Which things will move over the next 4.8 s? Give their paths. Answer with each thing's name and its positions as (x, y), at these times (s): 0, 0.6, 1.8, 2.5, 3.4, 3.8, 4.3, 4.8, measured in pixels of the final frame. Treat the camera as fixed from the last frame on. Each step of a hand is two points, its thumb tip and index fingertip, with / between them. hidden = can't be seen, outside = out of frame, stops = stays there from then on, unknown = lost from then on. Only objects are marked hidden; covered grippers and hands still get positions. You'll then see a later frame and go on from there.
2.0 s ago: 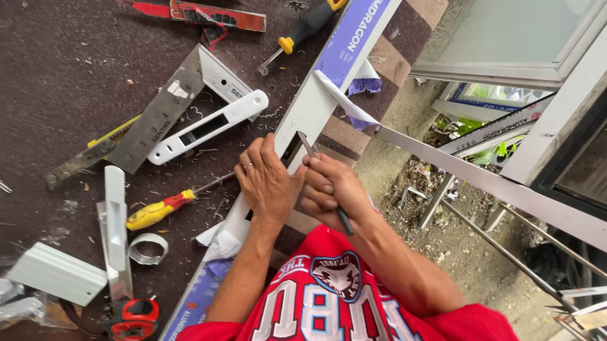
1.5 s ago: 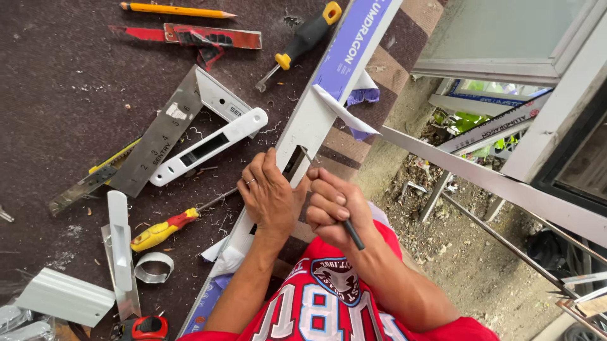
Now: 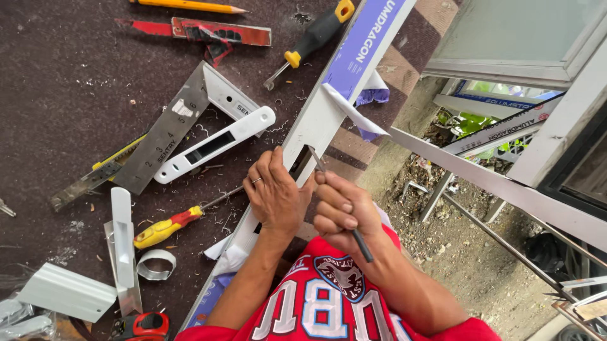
dark gray metal hand file: (340, 203) (330, 202) (336, 195) (331, 189) (330, 198) (333, 186) (330, 189) (322, 191)
left hand: (312, 175)/(276, 149) (288, 173)/(275, 152) (285, 166)/(272, 145) (292, 169)/(271, 144) (288, 168)/(272, 145) (305, 174)/(273, 146) (290, 161)/(270, 143) (301, 162)/(267, 143)
right hand: (326, 167)/(321, 176) (316, 170)/(322, 184) (320, 160)/(316, 170) (316, 159)/(315, 171) (312, 161)/(309, 167) (313, 154)/(315, 163) (313, 153)/(308, 157) (303, 158)/(302, 164)

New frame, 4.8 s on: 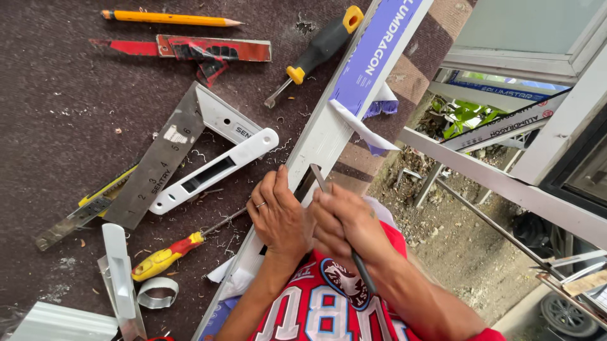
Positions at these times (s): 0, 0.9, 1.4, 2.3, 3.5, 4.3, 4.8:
dark gray metal hand file: (342, 228) (347, 230) (342, 233) (345, 230) (345, 216) (357, 252) (353, 233)
left hand: (313, 185)/(279, 166) (303, 190)/(283, 168) (312, 187)/(279, 170) (316, 187)/(281, 168) (312, 187)/(279, 167) (312, 195)/(282, 173) (311, 202)/(280, 179)
right hand: (321, 189)/(321, 197) (330, 188)/(331, 198) (322, 193)/(326, 205) (324, 193)/(327, 206) (323, 186)/(330, 195) (348, 213)/(337, 222) (335, 196)/(332, 203)

